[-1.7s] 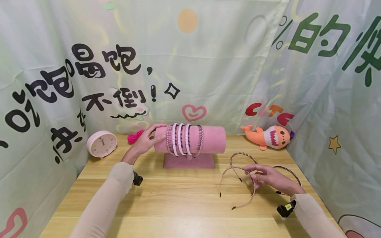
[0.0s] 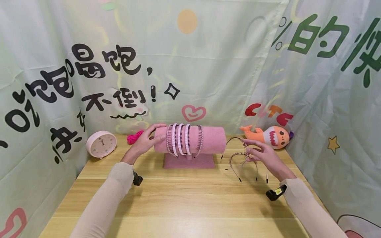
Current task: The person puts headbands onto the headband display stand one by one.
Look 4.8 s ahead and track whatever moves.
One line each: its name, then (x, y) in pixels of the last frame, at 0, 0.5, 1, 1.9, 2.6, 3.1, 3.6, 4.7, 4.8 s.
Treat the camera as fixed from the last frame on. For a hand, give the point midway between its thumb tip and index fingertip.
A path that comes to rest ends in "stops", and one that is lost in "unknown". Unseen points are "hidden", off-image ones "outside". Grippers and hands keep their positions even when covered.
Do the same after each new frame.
thin pink toothed headband: (244, 144) (238, 139) (232, 137) (224, 138) (223, 138) (221, 138) (216, 138) (205, 138) (205, 138)
right hand: (248, 144) (243, 138) (235, 133) (227, 131) (227, 133) (225, 133) (221, 133) (209, 133) (209, 133)

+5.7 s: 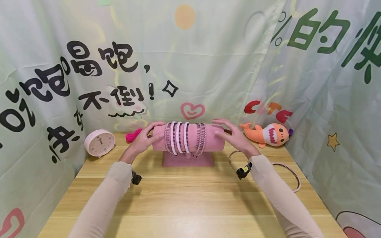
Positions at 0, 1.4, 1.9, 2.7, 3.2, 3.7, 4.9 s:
thin pink wavy headband: (239, 151) (239, 151) (239, 151) (240, 151) (241, 150) (244, 152) (248, 154)
right hand: (217, 127) (244, 143) (248, 151) (247, 155) (248, 153) (254, 153) (257, 156)

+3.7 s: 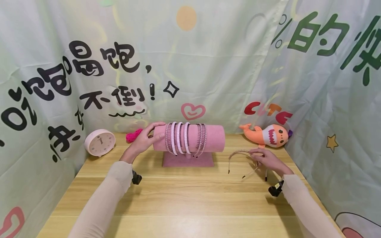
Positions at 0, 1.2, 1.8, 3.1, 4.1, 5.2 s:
thin pink wavy headband: (246, 152) (249, 154) (250, 153) (250, 155) (249, 150) (241, 136)
right hand: (254, 154) (257, 157) (258, 157) (255, 159) (254, 151) (244, 134)

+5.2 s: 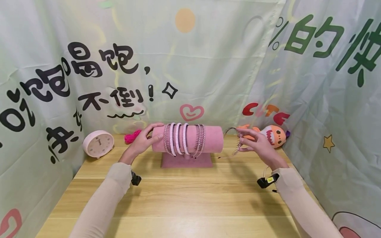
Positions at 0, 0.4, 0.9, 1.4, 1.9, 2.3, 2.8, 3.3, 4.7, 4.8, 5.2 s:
thin pink wavy headband: (239, 137) (233, 135) (225, 137) (222, 137) (218, 137) (212, 137) (206, 137) stops
right hand: (242, 134) (235, 133) (228, 131) (225, 131) (221, 131) (215, 131) (210, 131) (216, 127) (266, 148) (269, 149) (279, 155)

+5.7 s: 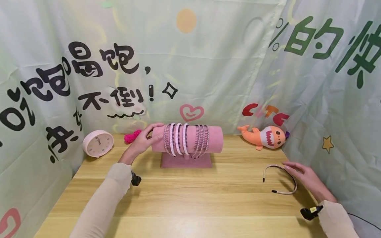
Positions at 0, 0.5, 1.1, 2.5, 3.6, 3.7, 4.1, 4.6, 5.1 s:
pale pink headband with black teeth: (289, 173) (289, 173) (290, 174) (286, 172) (277, 159) (275, 157) (266, 149) (256, 142) (247, 139)
right hand: (289, 165) (292, 171) (294, 174) (291, 174) (280, 159) (278, 157) (269, 148) (257, 141) (249, 137)

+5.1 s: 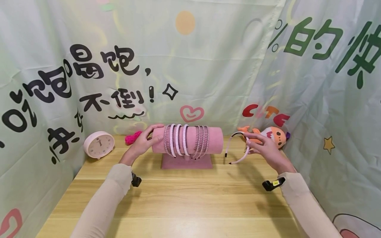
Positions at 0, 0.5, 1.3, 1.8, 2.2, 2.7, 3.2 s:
pale pink headband with black teeth: (247, 139) (239, 138) (226, 137) (222, 137) (222, 137) (219, 137) (214, 137)
right hand: (249, 138) (240, 136) (228, 134) (224, 133) (225, 131) (221, 133) (217, 132)

